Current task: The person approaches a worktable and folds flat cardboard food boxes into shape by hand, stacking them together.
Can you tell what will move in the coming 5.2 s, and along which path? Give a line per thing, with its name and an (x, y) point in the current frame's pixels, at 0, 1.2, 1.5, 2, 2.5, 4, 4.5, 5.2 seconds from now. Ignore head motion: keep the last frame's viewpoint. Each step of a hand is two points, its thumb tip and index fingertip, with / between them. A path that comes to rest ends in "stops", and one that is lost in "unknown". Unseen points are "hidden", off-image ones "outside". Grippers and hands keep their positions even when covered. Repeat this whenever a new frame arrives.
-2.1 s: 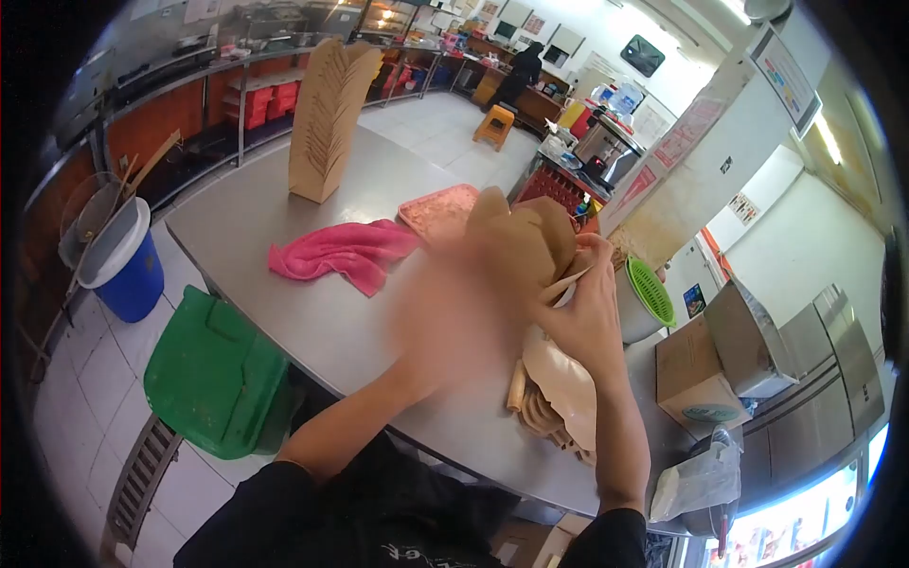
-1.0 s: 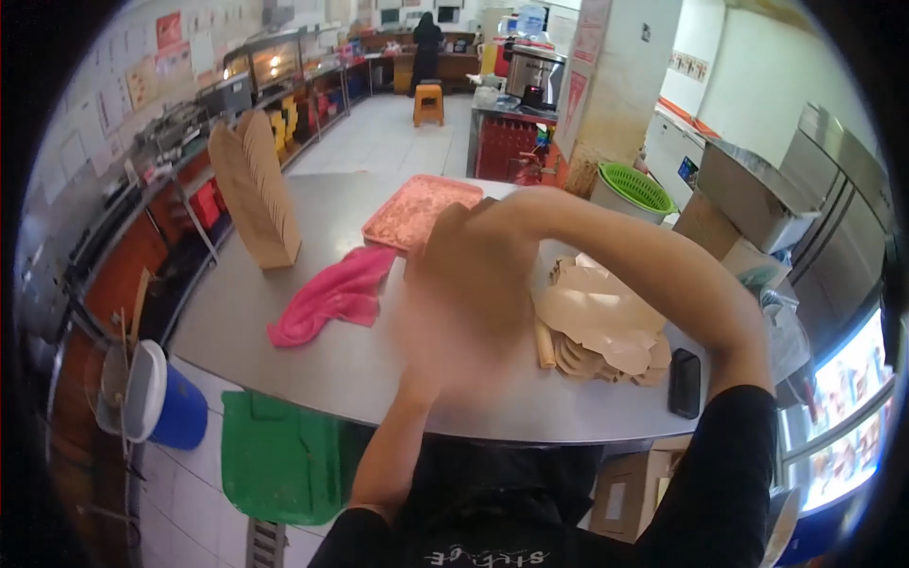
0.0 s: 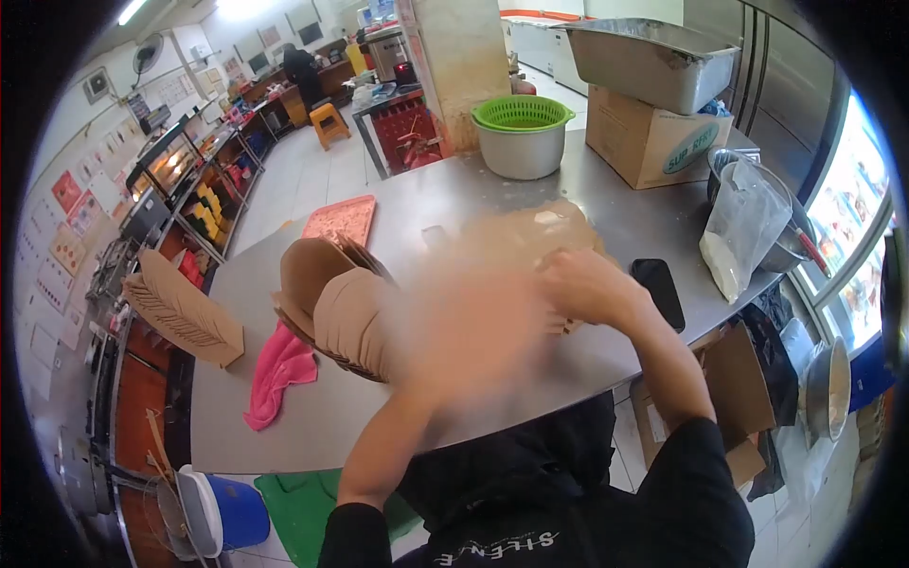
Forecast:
brown cardboard food box: (523, 256) (515, 278) (513, 284) (491, 266) (469, 167) (412, 187) (402, 182) (410, 179)
left hand: (515, 308)/(520, 286) (530, 286)/(535, 278) (510, 281)/(515, 285) (493, 237)/(500, 227) (438, 241)/(419, 210) (348, 203)/(339, 192) stops
right hand: (553, 291)/(548, 289) (553, 337)/(575, 285) (545, 335)/(572, 288) (595, 214)/(631, 184) (462, 210)/(469, 140) (397, 271)/(422, 243) (409, 251)/(436, 241) (405, 262)/(435, 259)

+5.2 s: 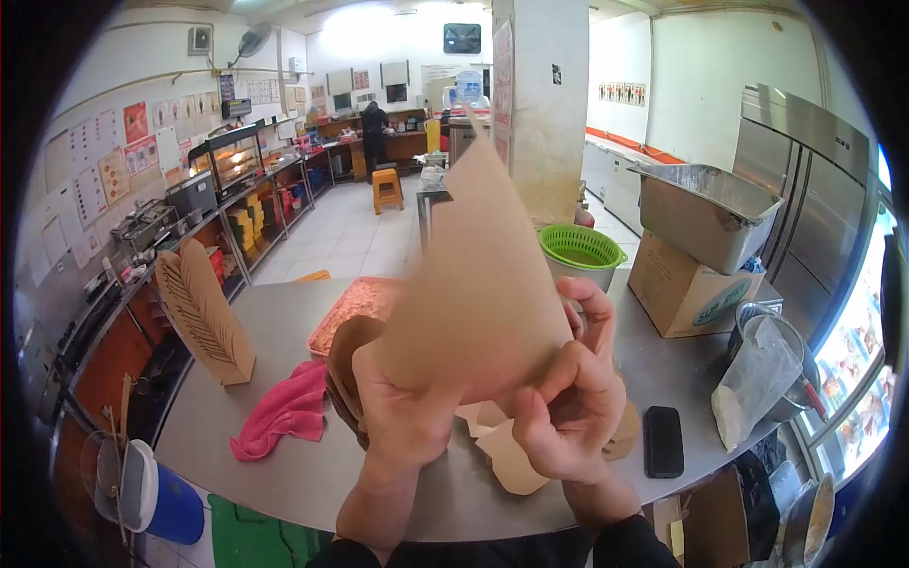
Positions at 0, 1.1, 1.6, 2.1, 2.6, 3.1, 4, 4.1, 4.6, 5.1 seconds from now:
brown cardboard food box: (476, 291) (443, 272) (483, 282) (505, 288) (536, 320) (549, 345) (498, 325) (466, 316) (522, 281) (537, 302)
left hand: (469, 341)/(463, 322) (438, 338)/(442, 322) (463, 347)/(463, 302) (534, 370)/(535, 337) (536, 383)/(537, 337) (539, 398)/(543, 342) (508, 415)/(486, 329) (505, 435)/(480, 342) (502, 405)/(512, 332) (499, 405)/(533, 375)
right hand: (503, 401)/(531, 406) (501, 366)/(511, 348) (522, 354)/(540, 335) (545, 339)/(586, 318) (563, 328)/(601, 264) (585, 349)/(591, 324) (559, 399)/(558, 381) (551, 385)/(549, 356) (564, 354)/(600, 276) (581, 376)/(601, 311)

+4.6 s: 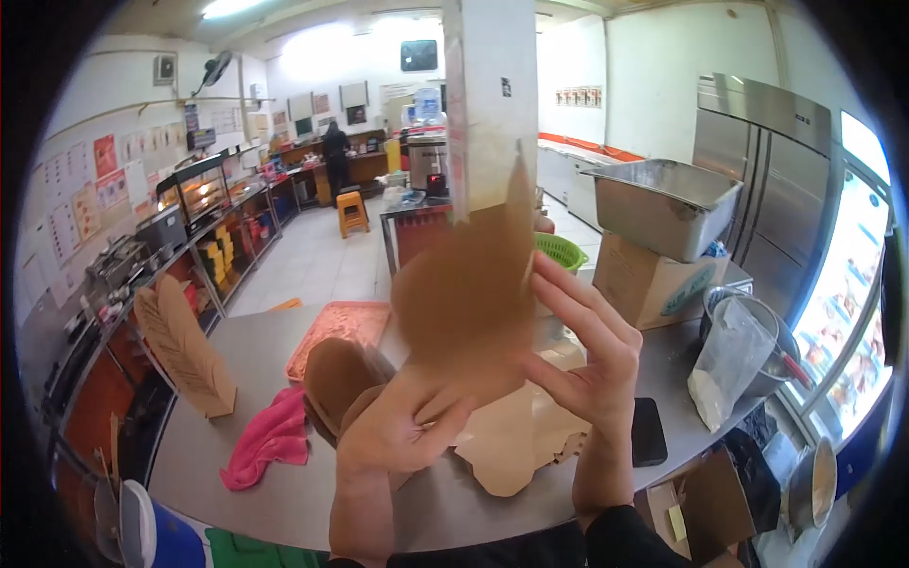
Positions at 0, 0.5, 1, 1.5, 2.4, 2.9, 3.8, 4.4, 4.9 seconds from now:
brown cardboard food box: (466, 291) (480, 308) (477, 318) (427, 349) (440, 341) (424, 333) (401, 325) (434, 330) (395, 335)
left hand: (464, 407)/(465, 339) (459, 407)/(485, 375) (466, 396)/(458, 341) (430, 379)/(421, 333) (443, 385)/(430, 350) (435, 379)/(428, 336) (409, 362)/(389, 313) (448, 366)/(418, 314) (393, 332)/(394, 299)
right hand: (510, 353)/(532, 279) (528, 372)/(535, 310) (532, 396)/(535, 381) (485, 436)/(486, 404) (495, 389)/(496, 375) (465, 385)/(488, 386) (449, 412)/(459, 401) (480, 391)/(506, 407) (448, 383)/(464, 382)

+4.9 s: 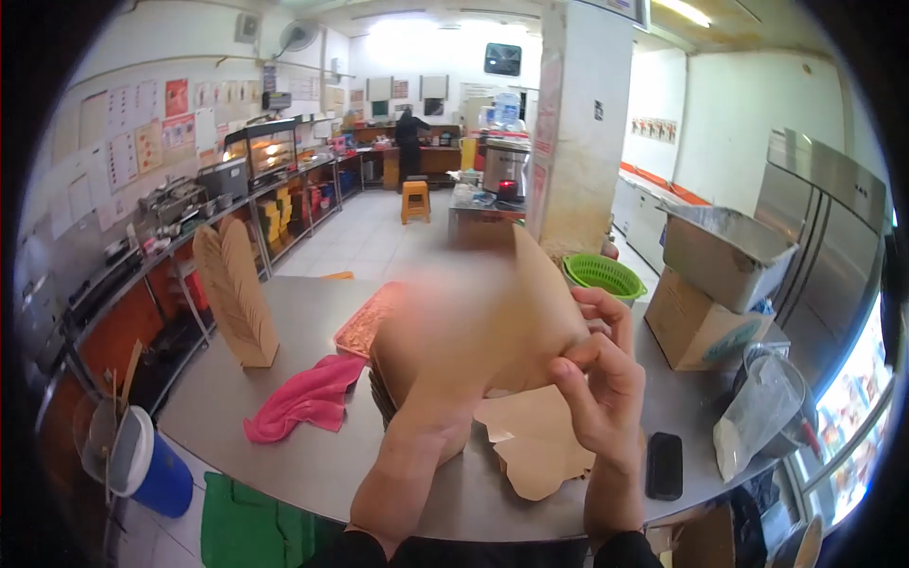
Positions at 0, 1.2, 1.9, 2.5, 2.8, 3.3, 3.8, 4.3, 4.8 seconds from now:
brown cardboard food box: (504, 319) (559, 368) (567, 397) (563, 344) (587, 353) (547, 464) (407, 325) (381, 369) (357, 377)
stack of nested cardboard boxes: (392, 376) (392, 376) (392, 376) (392, 376) (392, 376) (392, 376) (381, 430) (371, 439) (365, 444)
left hand: (506, 316)/(503, 287) (559, 396)/(565, 344) (572, 379)/(577, 352) (595, 420)/(596, 387) (573, 444)/(586, 309) (486, 462)/(455, 370) (435, 442)/(371, 360) (436, 441)/(341, 389) (420, 461)/(331, 399)
right hand: (546, 372)/(558, 374) (602, 353)/(609, 339) (605, 397)/(606, 387) (562, 384)/(630, 295) (632, 421)/(650, 316) (589, 435)/(623, 358) (418, 279)/(429, 295) (393, 385)/(406, 378) (369, 418)/(389, 411)

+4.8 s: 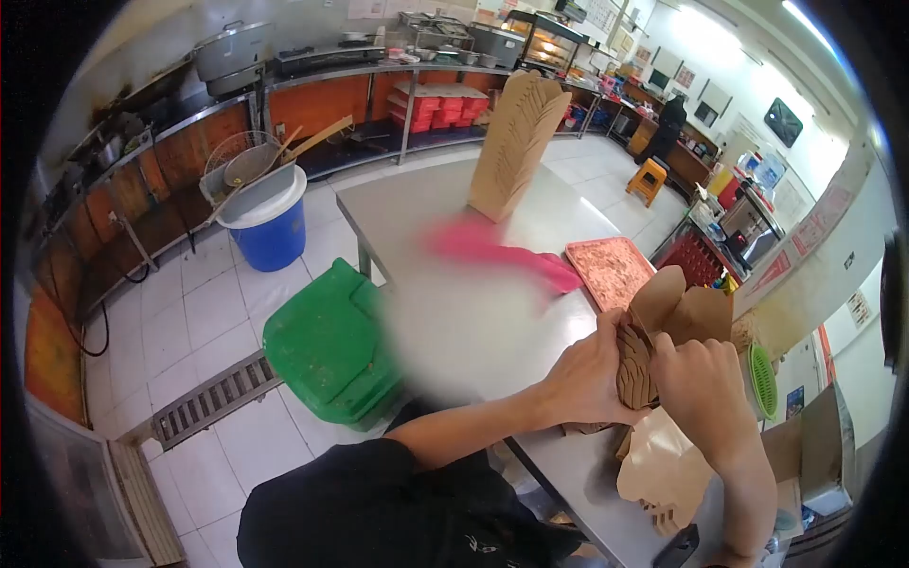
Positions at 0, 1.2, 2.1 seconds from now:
brown cardboard food box: (679, 319) (676, 358) (728, 380)
stack of nested cardboard boxes: (635, 369) (674, 386) (714, 408)
left hand: (644, 411)/(621, 311) (646, 431)/(671, 340) (661, 406)/(702, 326)
right hand: (662, 356)/(679, 362) (653, 396)/(648, 385) (677, 547)/(698, 559)

